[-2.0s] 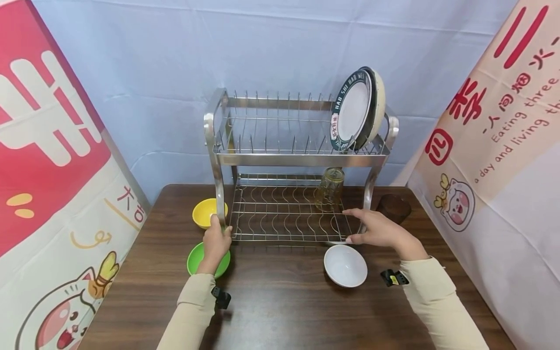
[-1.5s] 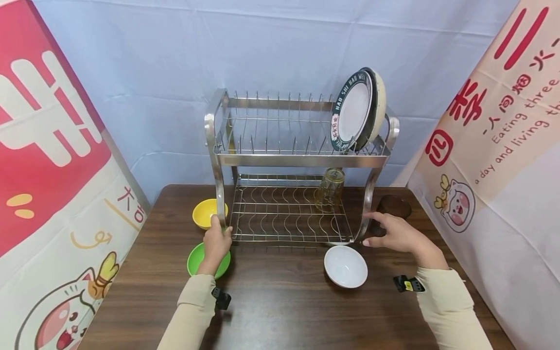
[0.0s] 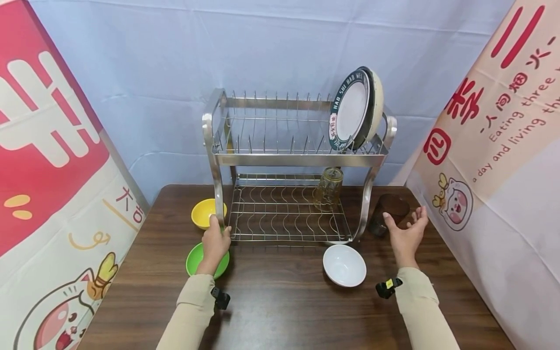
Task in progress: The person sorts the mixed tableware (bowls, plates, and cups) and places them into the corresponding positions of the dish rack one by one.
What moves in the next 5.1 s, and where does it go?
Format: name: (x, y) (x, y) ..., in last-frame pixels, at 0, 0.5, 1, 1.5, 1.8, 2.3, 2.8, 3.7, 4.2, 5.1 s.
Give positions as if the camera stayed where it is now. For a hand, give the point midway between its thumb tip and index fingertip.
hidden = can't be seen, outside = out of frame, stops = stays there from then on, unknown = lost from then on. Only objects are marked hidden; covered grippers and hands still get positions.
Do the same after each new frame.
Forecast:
dark gray glass cup: (388, 215) (388, 215) (388, 215) (386, 214) (387, 215) (391, 210) (393, 209) (393, 212) (380, 225) (348, 226)
right hand: (411, 209) (408, 208) (402, 207) (399, 207) (398, 206) (404, 201) (406, 201) (406, 205) (393, 216) (359, 219)

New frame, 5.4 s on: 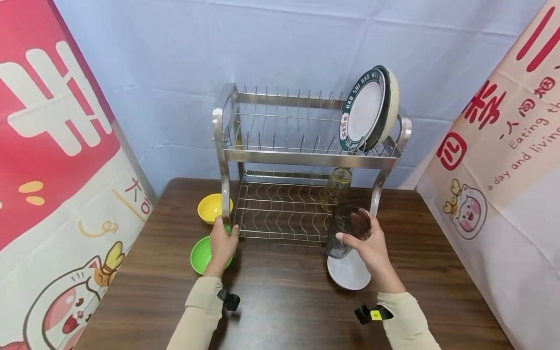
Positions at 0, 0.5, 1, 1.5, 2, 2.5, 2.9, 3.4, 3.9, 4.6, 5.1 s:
dark gray glass cup: (347, 230) (335, 227) (326, 226) (318, 227) (307, 230) (300, 230) (300, 232) (300, 232) (298, 234) (297, 240) (296, 248)
left hand: (238, 221) (239, 219) (258, 223) (280, 232) (295, 237) (303, 239) (304, 241) (304, 241) (300, 242) (290, 245) (290, 251)
right hand: (357, 222) (344, 218) (335, 218) (327, 219) (316, 221) (308, 223) (308, 224) (309, 226) (313, 230) (315, 237) (309, 245)

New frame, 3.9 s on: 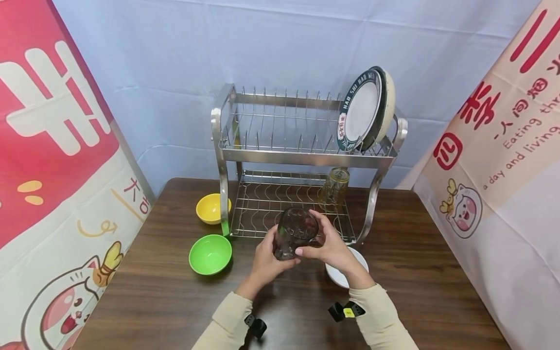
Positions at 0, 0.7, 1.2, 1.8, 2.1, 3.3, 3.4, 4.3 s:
dark gray glass cup: (296, 233) (295, 239) (294, 247) (295, 254) (295, 257) (297, 261) (297, 261) (298, 236)
left hand: (298, 241) (288, 244) (288, 250) (293, 256) (296, 259) (296, 260) (293, 259) (270, 233)
right hand: (310, 229) (313, 236) (307, 243) (306, 254) (306, 257) (313, 265) (314, 264) (310, 241)

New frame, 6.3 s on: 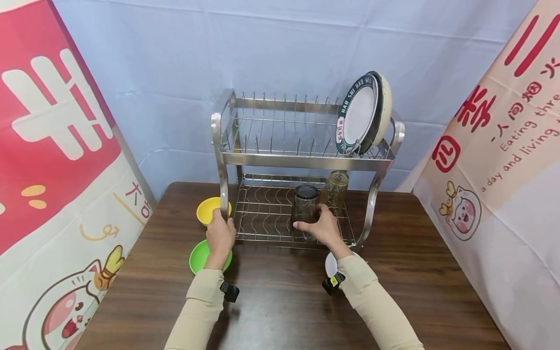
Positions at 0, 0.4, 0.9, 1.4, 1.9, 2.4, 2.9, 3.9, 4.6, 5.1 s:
dark gray glass cup: (304, 208) (306, 199) (304, 192) (306, 189) (308, 188) (305, 187) stops
right hand: (312, 214) (313, 206) (311, 197) (311, 195) (313, 193) (310, 193) (312, 194) (311, 195) (320, 198) (320, 210)

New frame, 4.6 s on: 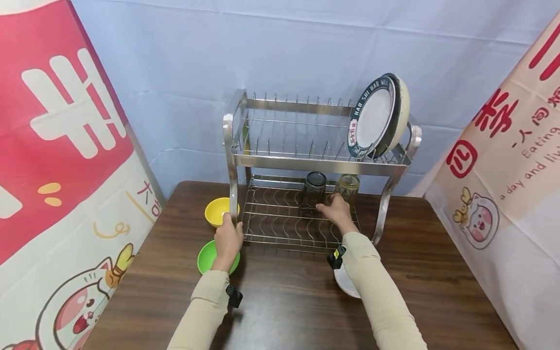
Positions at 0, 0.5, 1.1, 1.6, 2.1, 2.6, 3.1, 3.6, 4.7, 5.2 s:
white bowl: (350, 278) (350, 278) (350, 278) (350, 278) (350, 278) (350, 278) (350, 278) (357, 270) (351, 266) (341, 257)
right hand: (330, 201) (330, 214) (332, 229) (335, 243) (341, 251) (341, 268) (343, 283) (347, 288) (358, 274) (353, 261)

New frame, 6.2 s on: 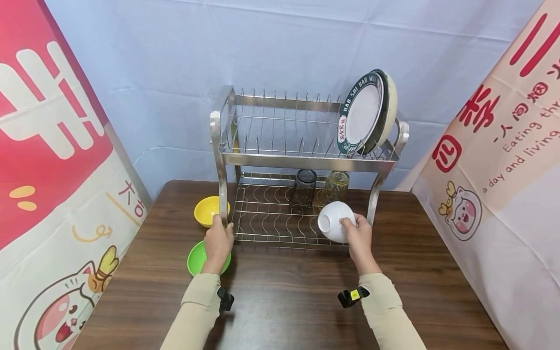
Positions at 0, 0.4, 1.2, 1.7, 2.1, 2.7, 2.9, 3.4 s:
right hand: (350, 218) (350, 216) (341, 218) (338, 220) (340, 220) (343, 228) (344, 230) (348, 221)

